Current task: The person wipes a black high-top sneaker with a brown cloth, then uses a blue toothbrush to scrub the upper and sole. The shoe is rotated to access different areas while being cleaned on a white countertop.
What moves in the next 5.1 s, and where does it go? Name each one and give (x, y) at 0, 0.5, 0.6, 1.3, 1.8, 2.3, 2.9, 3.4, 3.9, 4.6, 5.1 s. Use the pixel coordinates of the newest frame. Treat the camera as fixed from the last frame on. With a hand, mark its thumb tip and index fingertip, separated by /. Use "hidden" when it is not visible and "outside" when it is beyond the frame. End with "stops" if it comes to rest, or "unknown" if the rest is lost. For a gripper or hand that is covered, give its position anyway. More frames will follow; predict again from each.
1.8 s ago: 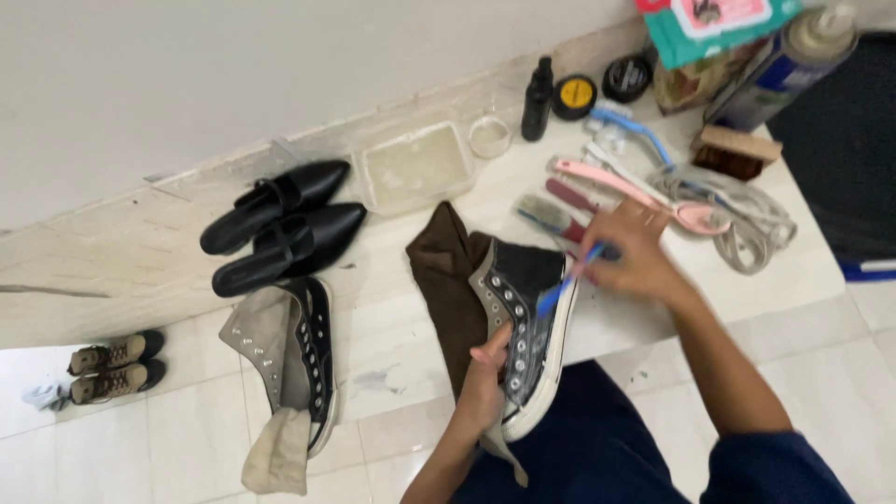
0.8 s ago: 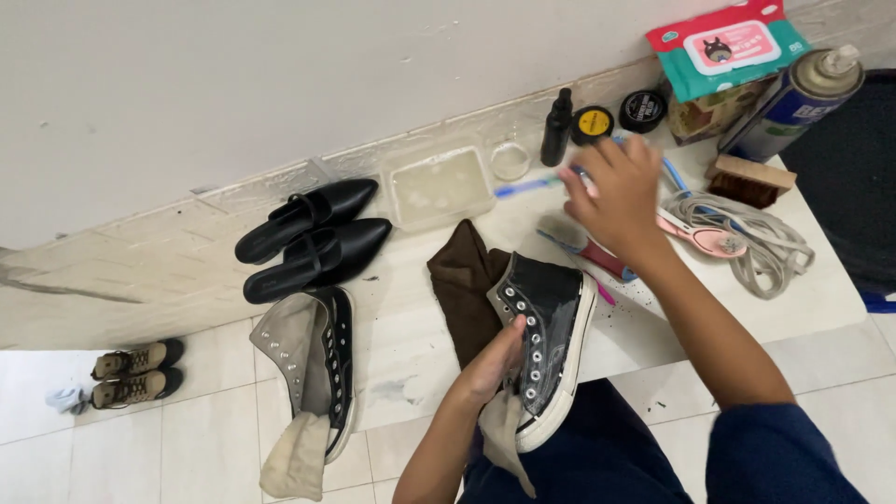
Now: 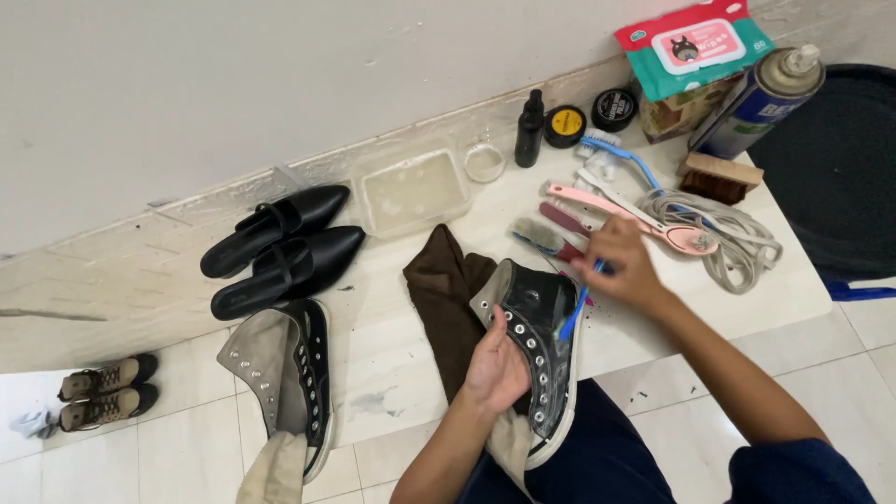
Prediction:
black high-top sneaker: (536, 353) (532, 362) (534, 367) (539, 366) (540, 367) (540, 370) (539, 373) (538, 373) (513, 378) (514, 388) (527, 392)
blue toothbrush: (582, 297) (577, 317) (575, 331) (578, 300) (575, 293) (551, 307) (542, 297) (537, 283) (474, 168) (588, 309) (588, 324)
left hand: (496, 302)/(549, 302) (483, 322)/(538, 315) (486, 325)/(542, 319) (493, 330)/(550, 319) (494, 333)/(553, 326) (489, 339)/(546, 329) (448, 347)/(537, 324) (441, 353)/(529, 322) (402, 360)/(496, 326) (420, 361)/(512, 339) (425, 390)/(518, 358)
right hand: (575, 256)/(594, 264) (567, 280)/(587, 286) (567, 276)/(584, 281) (563, 274)/(582, 283) (560, 265)/(581, 276) (537, 269)/(567, 279) (530, 265)/(555, 275) (521, 256)/(550, 265) (472, 166)/(495, 145) (592, 286)/(601, 275) (568, 285)/(594, 278)

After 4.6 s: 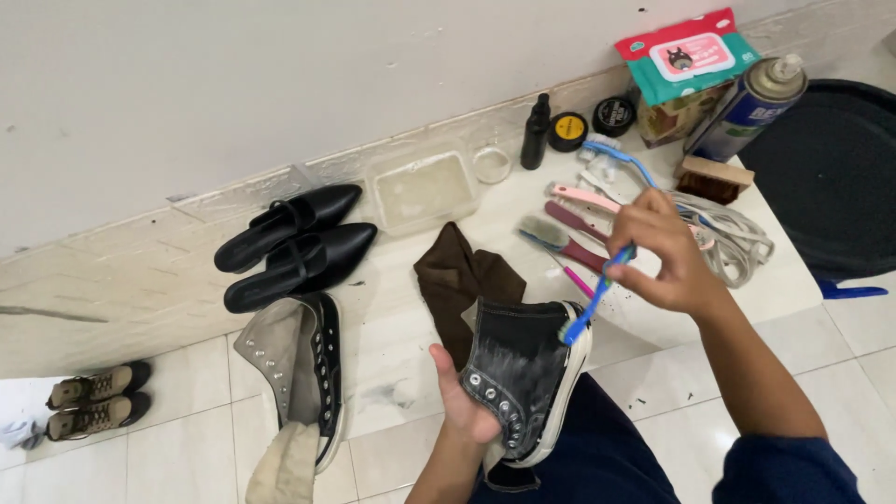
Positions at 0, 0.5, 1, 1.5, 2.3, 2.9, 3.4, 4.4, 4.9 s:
black high-top sneaker: (525, 375) (539, 376) (543, 377) (544, 380) (519, 350) (535, 347) (524, 355) (447, 322) (425, 336)
blue toothbrush: (599, 291) (599, 306) (582, 319) (566, 334) (603, 291) (561, 371) (593, 311) (500, 180) (511, 132)
left hand: (434, 349)/(523, 329) (440, 375)/(530, 345) (445, 368)/(535, 345) (455, 371)/(538, 348) (459, 433)/(496, 345) (490, 445)/(542, 359) (466, 437)/(520, 362) (378, 388)/(424, 338) (359, 389)/(397, 340)
right hand: (603, 268)/(611, 260) (580, 269)/(604, 264) (563, 269)/(583, 270) (542, 295)/(567, 286) (616, 251)/(623, 263) (589, 316)/(600, 315) (612, 272)/(610, 291) (526, 178)/(533, 179) (535, 127)/(528, 140)

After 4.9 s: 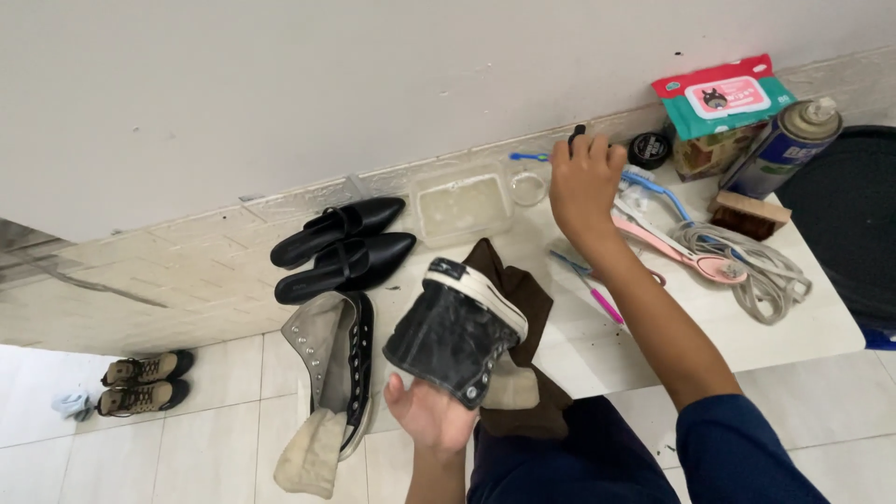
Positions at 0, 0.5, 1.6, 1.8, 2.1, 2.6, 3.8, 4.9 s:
black high-top sneaker: (456, 333) (470, 310) (537, 335) (534, 335) (534, 338) (537, 338) (511, 303) (533, 320)
blue toothbrush: (549, 158) (552, 173) (633, 305) (620, 327) (603, 354) (592, 377) (526, 181) (571, 247)
left hand: (392, 374)/(431, 334) (426, 341)/(461, 294) (503, 354)/(560, 320) (500, 353)/(558, 322) (499, 355)/(554, 323) (502, 354)/(565, 327) (503, 336)/(506, 338) (521, 354)/(544, 344)
right hand: (572, 155)/(565, 166) (574, 165)/(589, 169) (677, 271)/(674, 287) (669, 276)/(666, 294) (655, 303)/(649, 320) (640, 322)/(640, 338) (527, 185)/(543, 179) (572, 237)/(587, 239)

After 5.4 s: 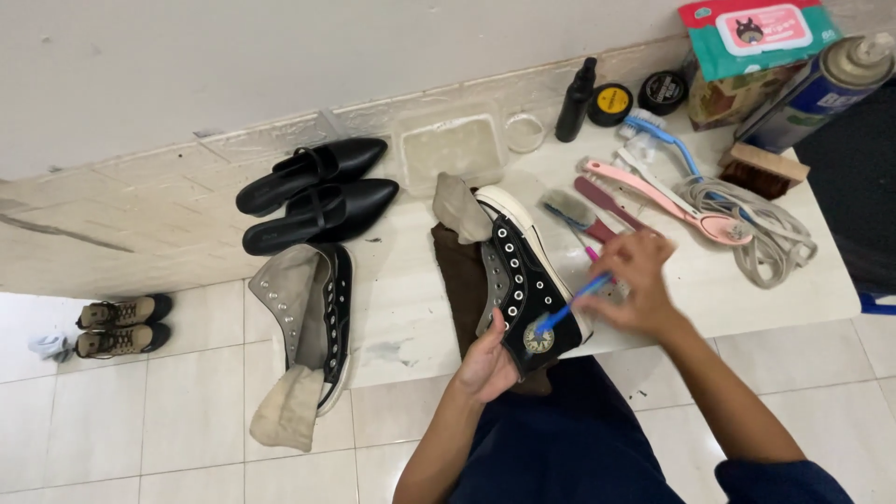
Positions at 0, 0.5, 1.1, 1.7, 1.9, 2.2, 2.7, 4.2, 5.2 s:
blue toothbrush: (575, 300) (568, 344) (539, 115) (607, 293) (605, 318) (596, 322) (579, 329) (544, 346) (564, 278)
right hand: (566, 307)/(593, 280) (562, 344)/(585, 314) (557, 102)/(560, 106) (610, 250)/(632, 262) (601, 284)/(626, 296) (593, 287)/(616, 298) (572, 290)/(592, 300) (531, 305)/(554, 313) (538, 247)/(567, 248)

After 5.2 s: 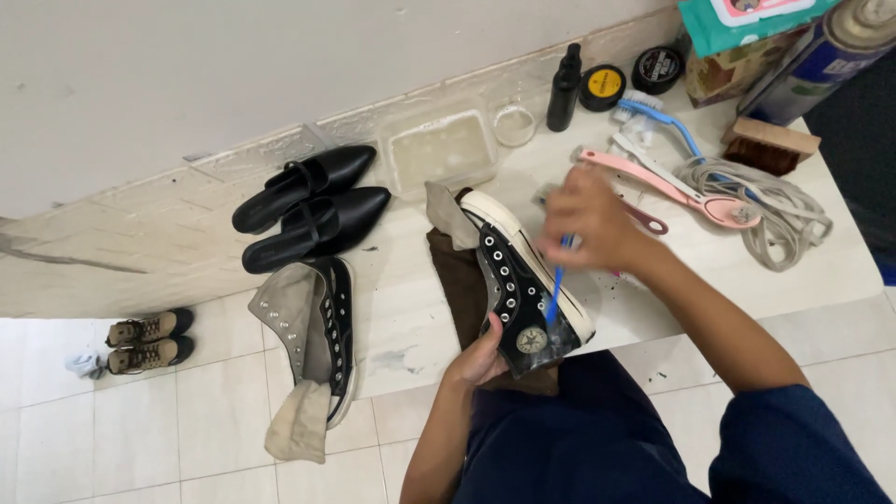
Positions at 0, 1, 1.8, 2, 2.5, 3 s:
blue toothbrush: (559, 280) (527, 151) (518, 119) (519, 117) (547, 263) (537, 308)
left hand: (492, 309)/(541, 317) (485, 314)/(530, 301) (486, 313)/(532, 301) (486, 314)/(531, 301) (490, 321)/(535, 307) (453, 312)/(521, 284)
right hand: (529, 251)/(560, 248) (520, 129)/(550, 111) (545, 110)/(536, 109) (549, 117)/(539, 112) (556, 255)/(567, 241) (538, 306)/(555, 285)

